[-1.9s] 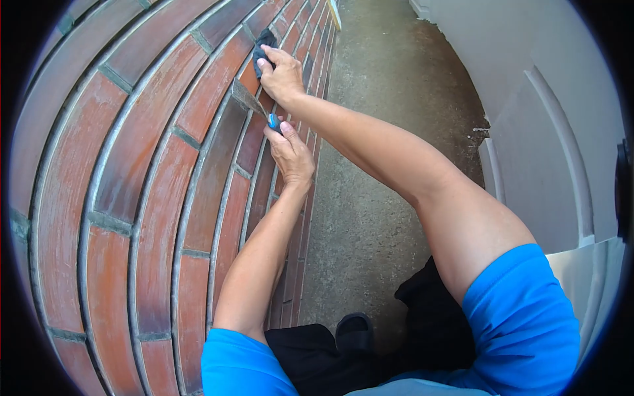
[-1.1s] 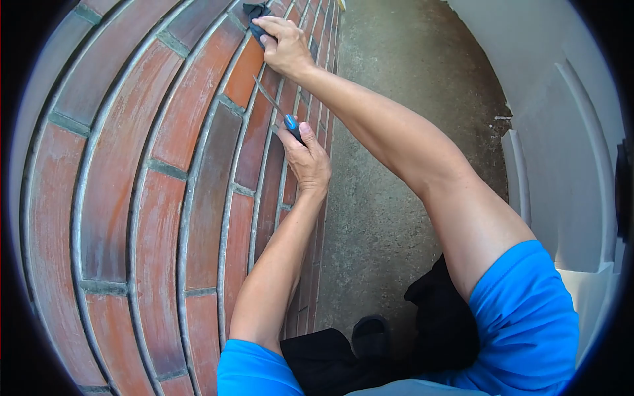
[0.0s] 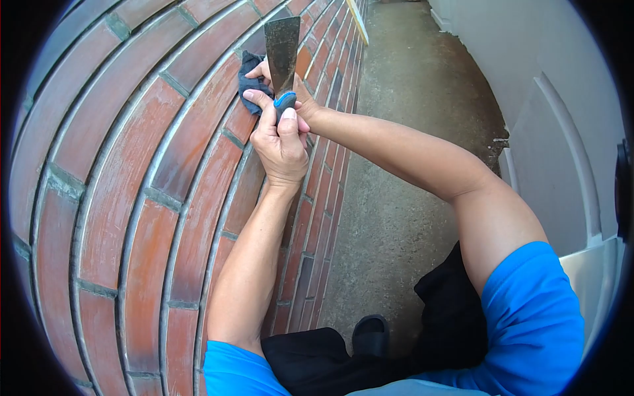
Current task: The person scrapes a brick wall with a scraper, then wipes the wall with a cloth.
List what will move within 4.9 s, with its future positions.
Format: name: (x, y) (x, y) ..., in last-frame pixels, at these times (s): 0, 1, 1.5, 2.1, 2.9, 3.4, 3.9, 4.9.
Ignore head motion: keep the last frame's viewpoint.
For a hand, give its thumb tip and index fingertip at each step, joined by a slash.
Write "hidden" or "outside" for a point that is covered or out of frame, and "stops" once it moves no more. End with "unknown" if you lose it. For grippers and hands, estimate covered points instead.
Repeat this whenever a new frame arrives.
metal scraper with blue and black handle: (283, 87) hidden hidden hidden hidden (94, 58) (123, 82) (74, 87)
dark gray cloth: (252, 81) outside hidden hidden outside (189, 123) (173, 100) (142, 70)
right hand: (246, 95)/(249, 75) outside unknown

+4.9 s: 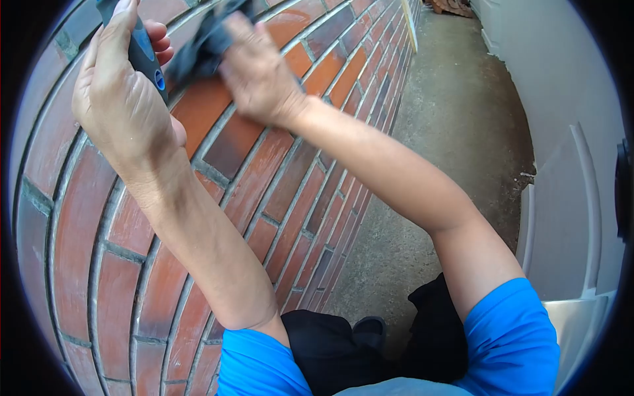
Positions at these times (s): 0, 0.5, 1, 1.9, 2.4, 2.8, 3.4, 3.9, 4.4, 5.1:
metal scraper with blue and black handle: (139, 45) outside (223, 41) (289, 4) (278, 1) (219, 30) (105, 87) (26, 145) hidden hidden
dark gray cloth: (210, 42) (286, 2) (301, 12) (324, 30) (357, 58) (255, 175) (253, 224) (213, 215) (129, 115) (187, 111)
left hand: (125, 10)/(144, 2) (202, 3)/(216, 12) (223, 7)/(224, 7) (305, 17)/(296, 16) (294, 14)/(291, 12) outside unknown
right hand: (222, 71)/(215, 49) (282, 20)/(291, 5) (310, 5)/outside (328, 27)/(326, 20) (351, 73)/(350, 72) (280, 178)/(250, 174) (250, 246)/(229, 258) (178, 283)/(154, 292) (154, 165)/(128, 139) (150, 167)/(117, 187)

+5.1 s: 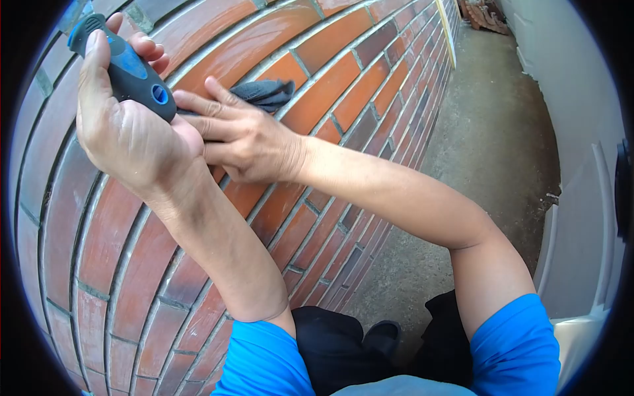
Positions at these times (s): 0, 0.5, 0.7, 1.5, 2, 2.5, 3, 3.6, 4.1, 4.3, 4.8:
metal scraper with blue and black handle: (111, 51) (136, 54) (132, 60) (80, 102) (130, 59) (206, 36) (235, 30) (278, 34) (250, 22) outside outside
dark gray cloth: (256, 97) (262, 68) (281, 29) (170, 61) (362, 8) (344, 11) (323, 16) (336, 18) (347, 19) (230, 45) (201, 40)
left hand: (96, 47)/(122, 20) (103, 46)/(130, 18) (106, 47)/(132, 23) (45, 111)/(73, 57) (100, 47)/(129, 20) (174, 15)/outside (222, 12)/(230, 0) (259, 3)/outside outside/(290, 14) (321, 0)/(311, 7) (363, 3)/(334, 6)
right hand: (213, 140)/(180, 151) (224, 104)/(195, 103) (296, 28)/(280, 3) (138, 136)/(112, 127) (358, 26)/(352, 17) outside (339, 14)/outside (340, 15)/outside (341, 42)/(336, 31) (254, 69)/(230, 53) (217, 57)/(181, 44)

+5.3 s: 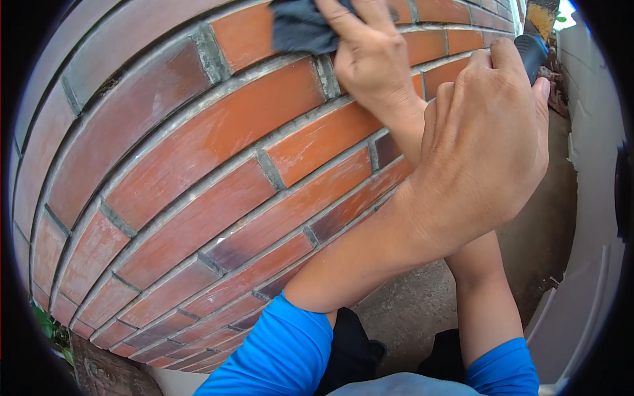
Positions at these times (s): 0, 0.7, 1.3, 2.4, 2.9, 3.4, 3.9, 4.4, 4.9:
metal scraper with blue and black handle: (533, 42) (428, 29) (319, 48) hidden hidden hidden hidden hidden hidden
dark gray cloth: (307, 25) (337, 137) (418, 138) (433, 162) (436, 178) (417, 204) (390, 248) (408, 242) (432, 228)
left hand: (538, 93)/(507, 83) outside/(454, 11) outside/(338, 9) (383, 64)/(371, 75) (416, 94)/(399, 102) (455, 107)/(437, 113) (484, 121)/(466, 125) (498, 137)/(481, 139) (506, 151)/(491, 155)
right hand: (339, 24)/(308, 3) (352, 155)/(341, 132) (413, 156)/(420, 131) (422, 169)/(428, 145) (420, 197)/(429, 180) (399, 221)/(397, 220) (372, 260)/(381, 244) (394, 246)/(396, 242) (422, 229)/(416, 228)

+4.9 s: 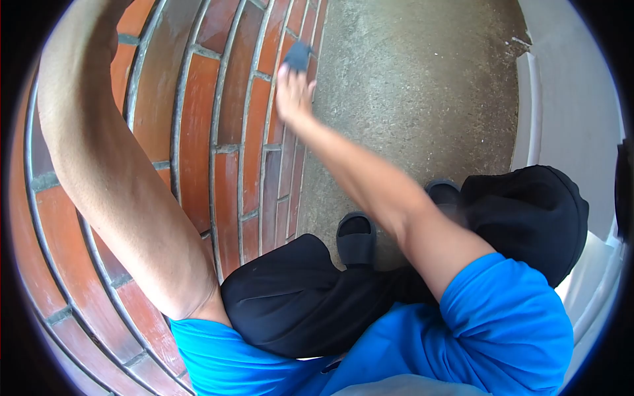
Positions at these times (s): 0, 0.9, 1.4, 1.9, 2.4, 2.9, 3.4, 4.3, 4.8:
dark gray cloth: (297, 57) (241, 111) (266, 82) outside outside outside (200, 48) (313, 90) outside
right hand: (281, 70)/(281, 72) (230, 148)/(232, 107) (250, 102)/(255, 86) outside outside/(266, 18) (218, 26)/(229, 32) (195, 84)/(203, 70) (299, 85)/(300, 81) outside

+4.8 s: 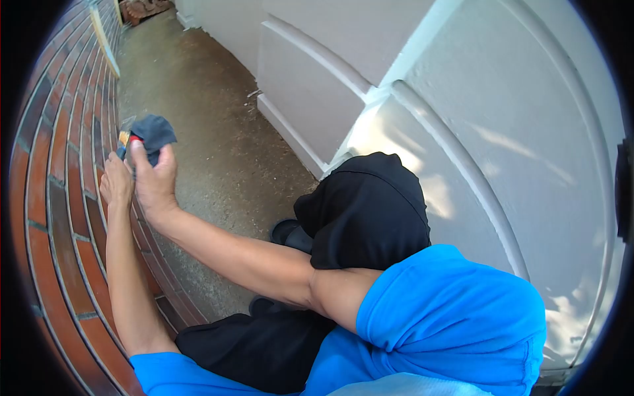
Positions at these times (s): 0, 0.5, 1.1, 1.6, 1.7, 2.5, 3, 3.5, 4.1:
metal scraper with blue and black handle: (123, 145) (140, 144) (161, 144) (164, 149) (172, 145) (160, 153) (141, 150) (225, 136) (213, 93)
dark gray cloth: (152, 136) (146, 140) (388, 175) (367, 171) (363, 168) (206, 203) (209, 227) (187, 105) (234, 102)
left hand: (124, 159)/(116, 160) (147, 154)/(142, 153) (159, 159)/(152, 157) (159, 165)/(158, 162) (163, 161)/(161, 157) (157, 166)/(154, 167) (145, 166)/(136, 168) (215, 149)/(207, 143) (217, 110)/(207, 101)
right hand: (136, 140)/(139, 135) (173, 152)/(166, 138) (385, 191)/(380, 182) (378, 181)/(371, 175) (373, 179)/(368, 173) (229, 204)/(210, 188) (232, 219)/(220, 213) (194, 105)/(191, 99) (212, 82)/(225, 68)

